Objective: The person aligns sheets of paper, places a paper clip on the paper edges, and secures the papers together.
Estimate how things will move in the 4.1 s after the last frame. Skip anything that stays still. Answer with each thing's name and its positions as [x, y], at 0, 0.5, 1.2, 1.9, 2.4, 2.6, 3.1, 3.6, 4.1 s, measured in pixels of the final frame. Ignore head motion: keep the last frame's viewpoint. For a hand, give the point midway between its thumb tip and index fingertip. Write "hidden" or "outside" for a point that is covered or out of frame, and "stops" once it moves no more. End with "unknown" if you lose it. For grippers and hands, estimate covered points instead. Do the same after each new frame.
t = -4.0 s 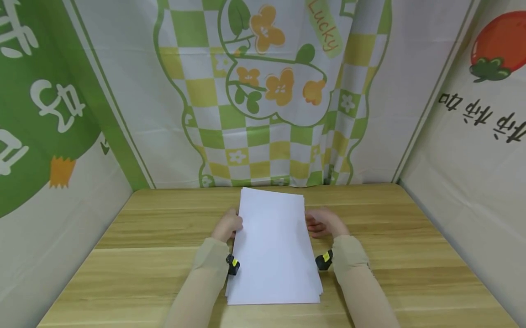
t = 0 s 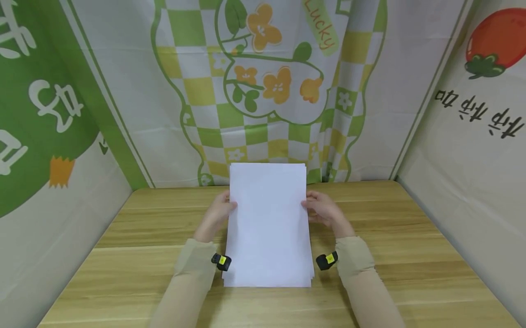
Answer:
stack of white paper sheets: [268, 224] [268, 217] [268, 206] [270, 198] [271, 200] [271, 200] [270, 198] [271, 196] [273, 194]
left hand: [230, 197] [230, 192] [227, 188] [230, 179] [231, 181] [233, 185] [234, 193] stops
right hand: [293, 199] [295, 193] [297, 184] [299, 179] [296, 186] [296, 188] [294, 195] stops

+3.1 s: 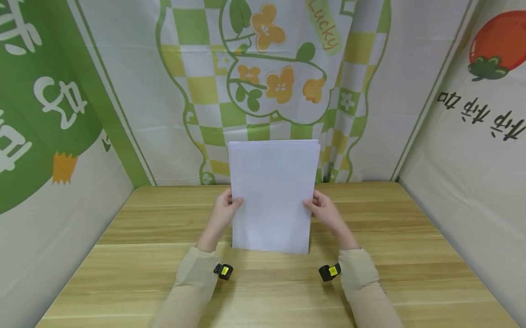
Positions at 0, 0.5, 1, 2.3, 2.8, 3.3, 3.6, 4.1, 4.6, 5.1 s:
left hand: [236, 192] [236, 193] [238, 191] [239, 190] [238, 193] [237, 197] [239, 199] [240, 199] [241, 203] [242, 205]
right hand: [296, 195] [296, 195] [298, 193] [297, 195] [299, 195] [298, 200] [299, 202] [299, 203] [300, 208] [300, 209]

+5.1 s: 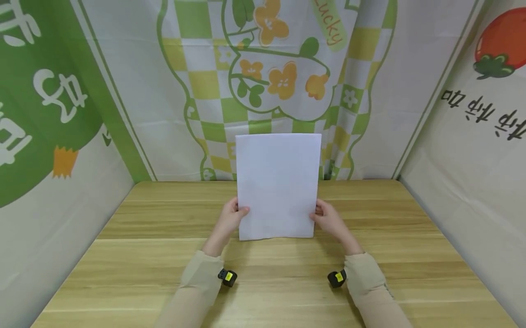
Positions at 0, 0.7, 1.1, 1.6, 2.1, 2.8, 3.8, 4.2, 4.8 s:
left hand: [242, 202] [243, 201] [242, 200] [242, 201] [241, 199] [242, 196] [242, 193] [241, 187] [243, 186]
right hand: [301, 207] [300, 205] [301, 203] [301, 204] [301, 202] [301, 197] [300, 195] [302, 188] [303, 184]

